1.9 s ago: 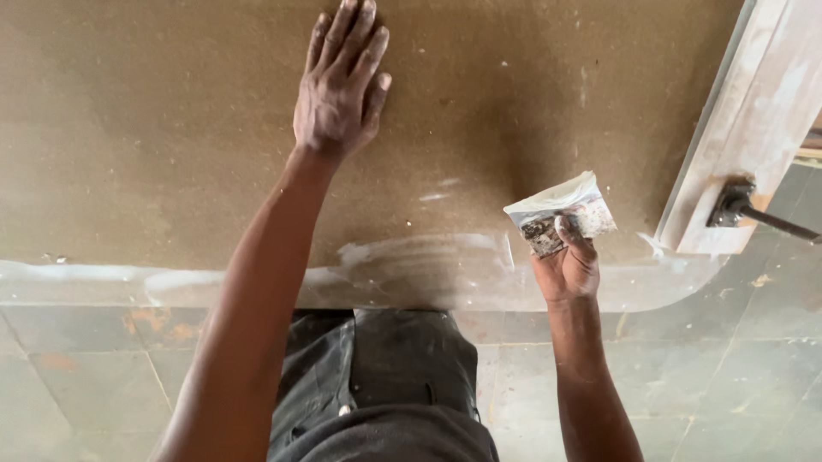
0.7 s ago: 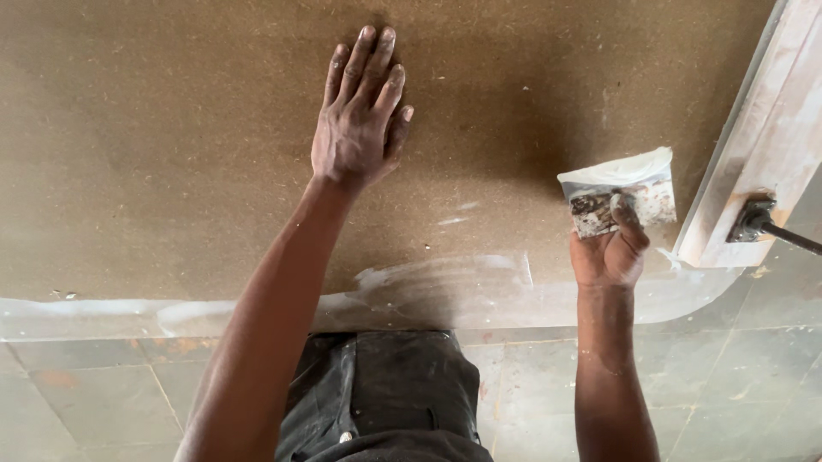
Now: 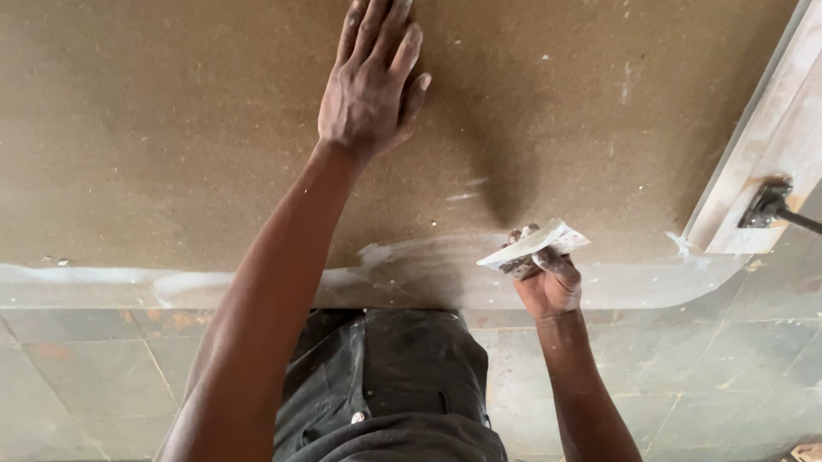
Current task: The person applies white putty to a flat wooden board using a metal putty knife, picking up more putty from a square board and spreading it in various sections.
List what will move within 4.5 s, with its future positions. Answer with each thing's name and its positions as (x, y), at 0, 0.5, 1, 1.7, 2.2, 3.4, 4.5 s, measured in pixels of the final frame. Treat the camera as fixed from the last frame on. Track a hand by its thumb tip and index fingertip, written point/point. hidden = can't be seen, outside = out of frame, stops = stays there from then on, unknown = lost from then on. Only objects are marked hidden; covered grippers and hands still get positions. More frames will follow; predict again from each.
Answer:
metal putty knife: (533, 249) (572, 197) (461, 168) (438, 163) (602, 182) (584, 184) (570, 158)
left hand: (422, 72)/(413, 25) (420, 62)/(406, 15) (380, 104)/(392, 66) (377, 103)/(385, 69) (368, 100)/(382, 70) outside outside
right hand: (540, 258)/(538, 235) (575, 212)/(591, 190) (461, 172)/(458, 157) (454, 172)/(447, 157) (597, 196)/(604, 176) (595, 196)/(598, 172) (577, 170)/(583, 145)

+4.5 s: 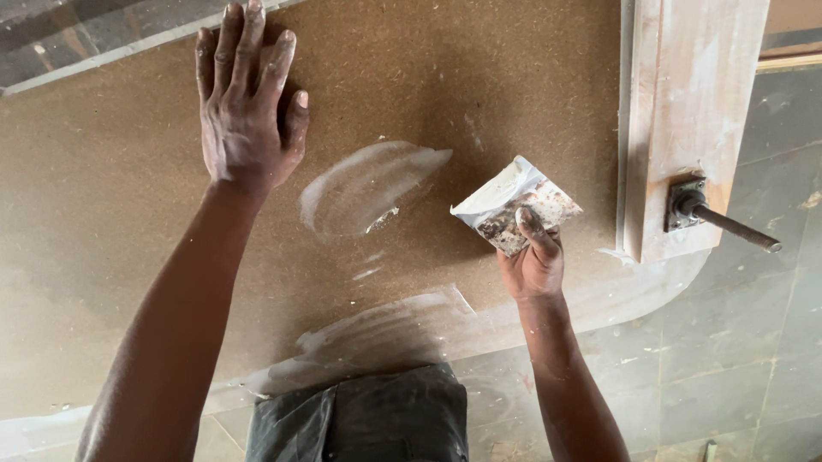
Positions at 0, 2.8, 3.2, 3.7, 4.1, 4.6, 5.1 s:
metal putty knife: (516, 207) (543, 306) (529, 319) (511, 316) (470, 331) (464, 291) (320, 105)
left hand: (299, 84)/(291, 30) (274, 85)/(250, 59) (322, 230)/(309, 197) (311, 276)/(287, 235) (184, 301)/(143, 268) (166, 283)/(110, 261) (123, 238)/(85, 204)
right hand: (525, 219)/(527, 189) (554, 316)/(549, 287) (544, 328)/(534, 298) (527, 333)/(516, 303) (483, 347)/(472, 313) (457, 303)/(459, 279) (353, 124)/(315, 101)

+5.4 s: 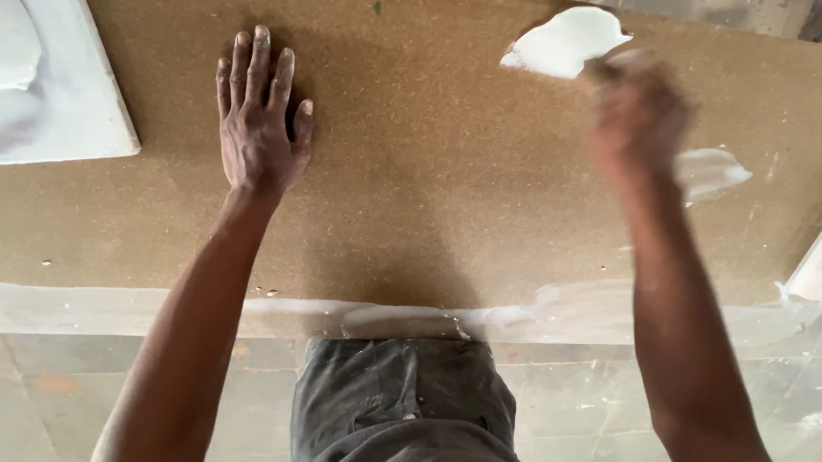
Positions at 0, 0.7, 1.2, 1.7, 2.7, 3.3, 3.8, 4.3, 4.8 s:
metal putty knife: (609, 67) (484, 51) (633, 37) (630, 46) (301, 54) outside outside (282, 86) (448, 214)
white square putty board: (46, 74) (46, 74) (46, 74) (46, 74) (46, 74) (46, 74) (46, 74) (46, 74) (185, 195)
left hand: (303, 95)/(287, 46) (299, 89)/(283, 38) (298, 86)/(279, 33) (300, 86)/(281, 34) (44, 134)/outside (41, 149)/outside (56, 145)/outside (35, 101)/outside (142, 229)/(146, 208)
right hand: (617, 78)/(604, 80) (509, 69)/(489, 46) (632, 40)/(624, 18) (631, 81)/(633, 68) (305, 69)/(304, 41) outside outside (308, 90)/(304, 80) (465, 236)/(466, 207)

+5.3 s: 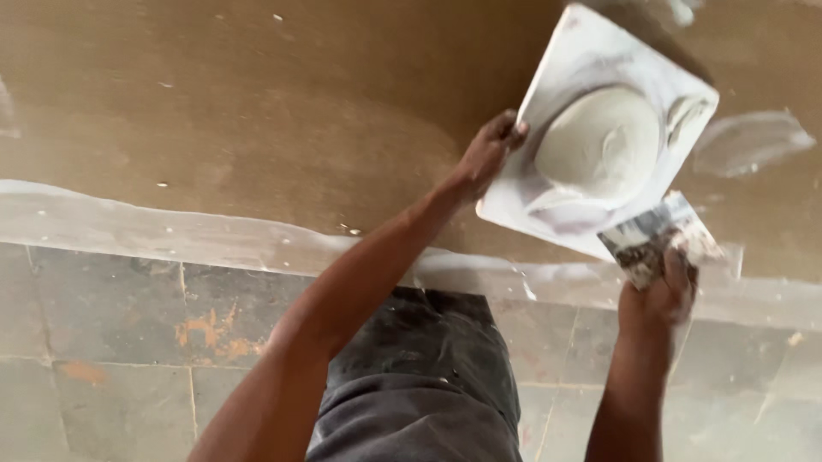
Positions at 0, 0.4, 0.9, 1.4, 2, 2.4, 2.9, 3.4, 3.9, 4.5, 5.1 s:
metal putty knife: (659, 240) (587, 236) (642, 215) (531, 200) (559, 220) (582, 199) (602, 185) (598, 121) outside outside outside
white square putty board: (598, 139) (565, 130) (562, 136) (602, 112) stops
left hand: (519, 130)/(527, 129) (485, 101)/(483, 114) (487, 128)/(469, 139) (500, 127)/(488, 130) (470, 132)/(474, 123) (464, 165)/(479, 148) (454, 180)/(470, 163) (297, 93)/(296, 69) outside (23, 1)/outside outside
right hand: (661, 253)/(676, 228) (597, 231)/(607, 229) (639, 211)/(647, 206) (555, 207)/(535, 196) (570, 227)/(566, 205) (592, 214)/(586, 190) (604, 213)/(597, 191) (587, 142)/(600, 109) outside outside outside

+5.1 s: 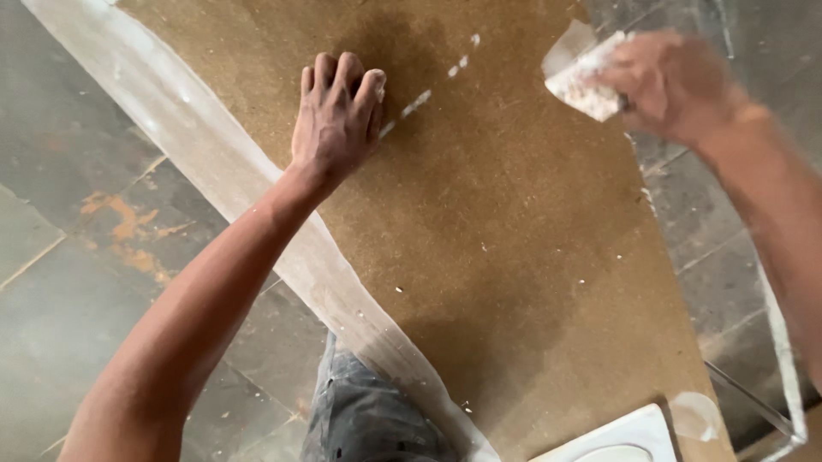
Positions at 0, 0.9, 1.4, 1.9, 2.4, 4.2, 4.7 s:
metal putty knife: (591, 78) (591, 89) (442, 239) (440, 234) (546, 59) (571, 134) (401, 247)
left hand: (378, 97)/(375, 83) (386, 103)/(380, 87) (392, 98)/(389, 82) (395, 101)/(395, 78) (396, 99)/(392, 86) (394, 100)/(388, 67) (401, 96)/(395, 75)
right hand: (625, 90)/(592, 78) (586, 118)/(579, 98) (455, 240)/(446, 224) (454, 239)/(446, 225) (587, 75)/(587, 74) (568, 153)/(568, 139) (423, 256)/(414, 245)

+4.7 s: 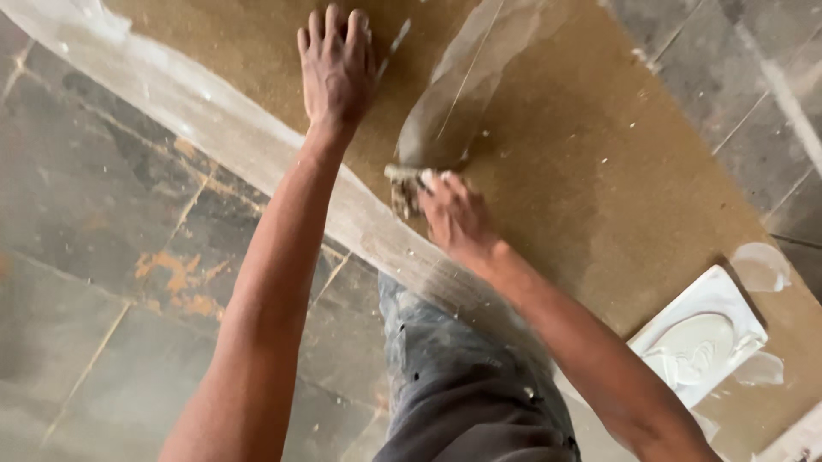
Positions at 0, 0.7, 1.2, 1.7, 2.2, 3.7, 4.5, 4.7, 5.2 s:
metal putty knife: (411, 189) (658, 192) (599, 148) (662, 71) (703, 23) hidden (647, 33) (651, 33) (701, 56)
left hand: (370, 35)/(359, 15) (366, 28)/(362, 4) (402, 66)/(415, 35) (421, 101)/(429, 67) (426, 140)/(437, 106) (437, 140)/(433, 132) (422, 128)/(420, 96) (421, 126)/(420, 94) (419, 141)/(423, 98)
right hand: (435, 191)/(423, 184) (643, 210)/(661, 179) (597, 160)/(602, 131) (665, 88)/(663, 63) (705, 42)/(699, 23) (669, 8)/outside (648, 51)/(642, 35) (652, 51)/(645, 37) (720, 64)/(706, 54)

